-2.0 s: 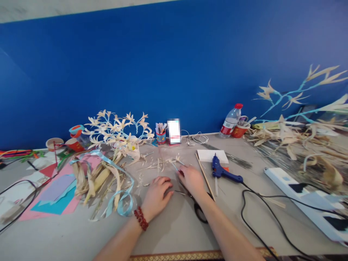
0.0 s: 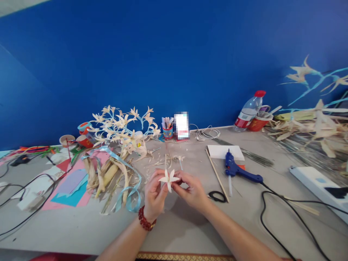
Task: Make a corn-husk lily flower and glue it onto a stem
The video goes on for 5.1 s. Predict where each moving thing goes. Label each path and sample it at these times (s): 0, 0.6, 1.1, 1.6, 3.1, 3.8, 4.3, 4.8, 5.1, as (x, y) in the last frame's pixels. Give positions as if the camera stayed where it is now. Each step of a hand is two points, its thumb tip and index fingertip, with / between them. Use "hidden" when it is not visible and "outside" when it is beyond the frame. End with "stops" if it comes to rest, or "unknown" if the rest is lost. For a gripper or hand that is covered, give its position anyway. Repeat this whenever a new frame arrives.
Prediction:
corn-husk lily with blue stem: (169, 179) (170, 183) (170, 184) (170, 183) (172, 179) (171, 181) (177, 180) (173, 174) (172, 175)
blue hot glue gun: (235, 168) (235, 168) (235, 168) (235, 168) (235, 168) (235, 168) (236, 168) (236, 167) (250, 153)
left hand: (169, 183)/(175, 180) (169, 185)/(172, 186) (171, 188)/(173, 188) (171, 187)/(173, 188) (175, 182)/(173, 184) (170, 184)/(170, 184) (179, 185)/(177, 186) (175, 180)/(173, 179) (173, 181)/(172, 179)
right hand: (172, 183)/(171, 185) (182, 185)/(178, 179) (181, 188)/(174, 188) (182, 193)/(173, 188) (178, 184)/(174, 176) (188, 190)/(177, 183) (250, 179)/(242, 164) (246, 175)/(236, 162) (252, 161)/(246, 157)

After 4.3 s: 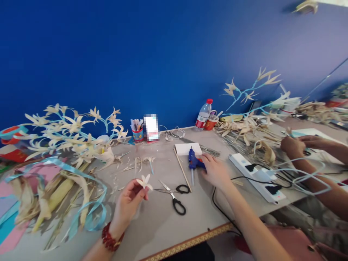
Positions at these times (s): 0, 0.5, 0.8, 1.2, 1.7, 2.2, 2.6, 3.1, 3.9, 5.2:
corn-husk lily with blue stem: (145, 183) (141, 177) (139, 178) (137, 182) (133, 183) (133, 182) (133, 181) (134, 180) stops
blue hot glue gun: (196, 162) (196, 161) (205, 149) (174, 175) (161, 188) (159, 189) (159, 188) (160, 189) (159, 190) (176, 170)
left hand: (147, 187)/(145, 189) (142, 183)/(141, 182) (141, 185)/(140, 183) (132, 190)/(134, 188) (125, 189)/(127, 185) (126, 188)/(128, 184) (128, 187)/(130, 185) (129, 187)/(131, 186) (130, 188)/(131, 185) (131, 184)/(131, 183)
right hand: (205, 169)/(200, 158) (203, 166)/(196, 157) (206, 154)/(202, 152) (167, 180)/(167, 175) (165, 192)/(161, 185) (163, 196)/(161, 190) (161, 195)/(161, 190) (162, 196)/(162, 190) (162, 194)/(164, 190) (170, 175)/(168, 171)

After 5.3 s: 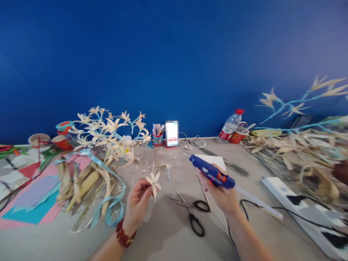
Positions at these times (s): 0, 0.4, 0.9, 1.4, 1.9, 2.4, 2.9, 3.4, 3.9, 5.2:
corn-husk lily with blue stem: (154, 182) (159, 188) (158, 191) (159, 193) (160, 195) (160, 196) (161, 195) (161, 196) (161, 194) (160, 192)
blue hot glue gun: (212, 172) (218, 171) (218, 175) stops
left hand: (153, 187)/(153, 186) (157, 192)/(157, 191) (155, 195)/(154, 196) (155, 197)/(155, 199) (156, 199)/(157, 201) (156, 199)/(157, 201) (157, 200)/(156, 201) (157, 201)/(158, 202) (157, 198)/(156, 200) (158, 197)/(157, 197)
right hand: (203, 176)/(203, 172) (224, 178)/(221, 171) (166, 198)/(164, 193) (160, 197)/(159, 194) (162, 199)/(160, 196) (163, 201)/(161, 197) (162, 200)/(161, 197) (162, 201)/(162, 197) (160, 200)/(161, 195) (164, 195)/(164, 195)

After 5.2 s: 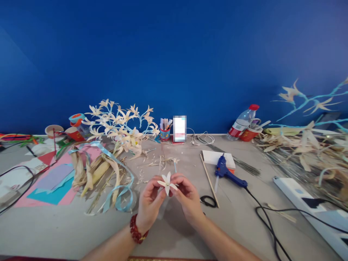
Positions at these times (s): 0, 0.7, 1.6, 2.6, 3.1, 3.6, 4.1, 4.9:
corn-husk lily with blue stem: (167, 184) (167, 184) (169, 188) (168, 188) (167, 181) (168, 180) (132, 168) (178, 147)
left hand: (166, 189)/(165, 189) (164, 188)/(165, 189) (165, 191)/(165, 193) (165, 190)/(165, 192) (166, 186)/(165, 185) (167, 185)/(165, 186) (130, 179)/(128, 174) (175, 151)/(177, 151)
right hand: (172, 187)/(172, 187) (173, 188)/(172, 188) (173, 191)/(171, 191) (173, 191)/(171, 192) (176, 184)/(179, 183) (174, 183)/(176, 185) (232, 161)/(239, 173) (231, 188)/(229, 186)

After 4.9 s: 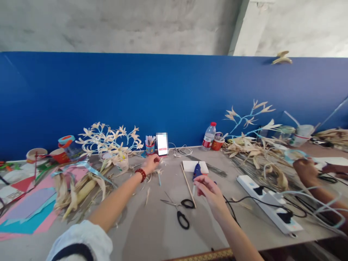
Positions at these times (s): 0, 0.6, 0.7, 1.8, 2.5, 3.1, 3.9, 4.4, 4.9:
corn-husk lily with blue stem: (159, 173) (159, 173) (159, 173) hidden (169, 173) (154, 163) (158, 187) (147, 180) (146, 177)
corn-husk lily with blue stem: (162, 160) (165, 161) (164, 162) (197, 188) (197, 190) (197, 204) (170, 187) (154, 178) (153, 175)
left hand: (158, 163)/(160, 162) (161, 161)/(163, 161) (160, 161)/(161, 161) (174, 179)/(175, 177) (169, 177)/(167, 180) (155, 160)/(159, 164) (166, 193)/(168, 195) (152, 186)/(152, 189) (152, 181)/(153, 184)
right hand: (195, 182)/(195, 183) (168, 165)/(168, 165) (170, 165)/(170, 167) (199, 165)/(203, 172) (307, 189)/(312, 197) (206, 205)/(207, 208) (172, 194)/(173, 198) (173, 196)/(175, 202) (152, 193)/(152, 195)

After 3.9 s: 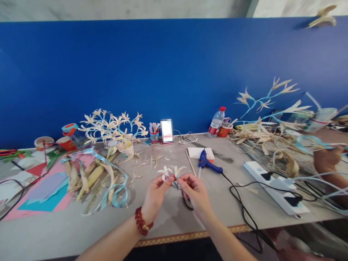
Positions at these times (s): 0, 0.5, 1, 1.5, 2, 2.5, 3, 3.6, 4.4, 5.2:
corn-husk lily with blue stem: (165, 173) (154, 166) (152, 163) (93, 163) (157, 155) (171, 145) (158, 152) (160, 146) (169, 151) (169, 151)
corn-husk lily with blue stem: (177, 173) (161, 164) (160, 161) (105, 160) (161, 157) (174, 146) hidden hidden (172, 150) (172, 150)
left hand: (173, 178)/(175, 180) (160, 172)/(159, 174) (159, 167)/(160, 170) (103, 169)/(101, 173) (157, 159)/(158, 160) (174, 147)/(173, 147) (161, 148)/(160, 148) (161, 148)/(160, 150) (165, 151)/(166, 149) (164, 189)/(166, 182)
right hand: (180, 179)/(180, 183) (180, 181)/(183, 186) (160, 178)/(159, 180) (182, 165)/(184, 172) (181, 170)/(181, 175) (179, 173)/(179, 179) (177, 173)/(177, 179) (177, 174)/(177, 179) (179, 172)/(179, 178) (180, 171)/(181, 178)

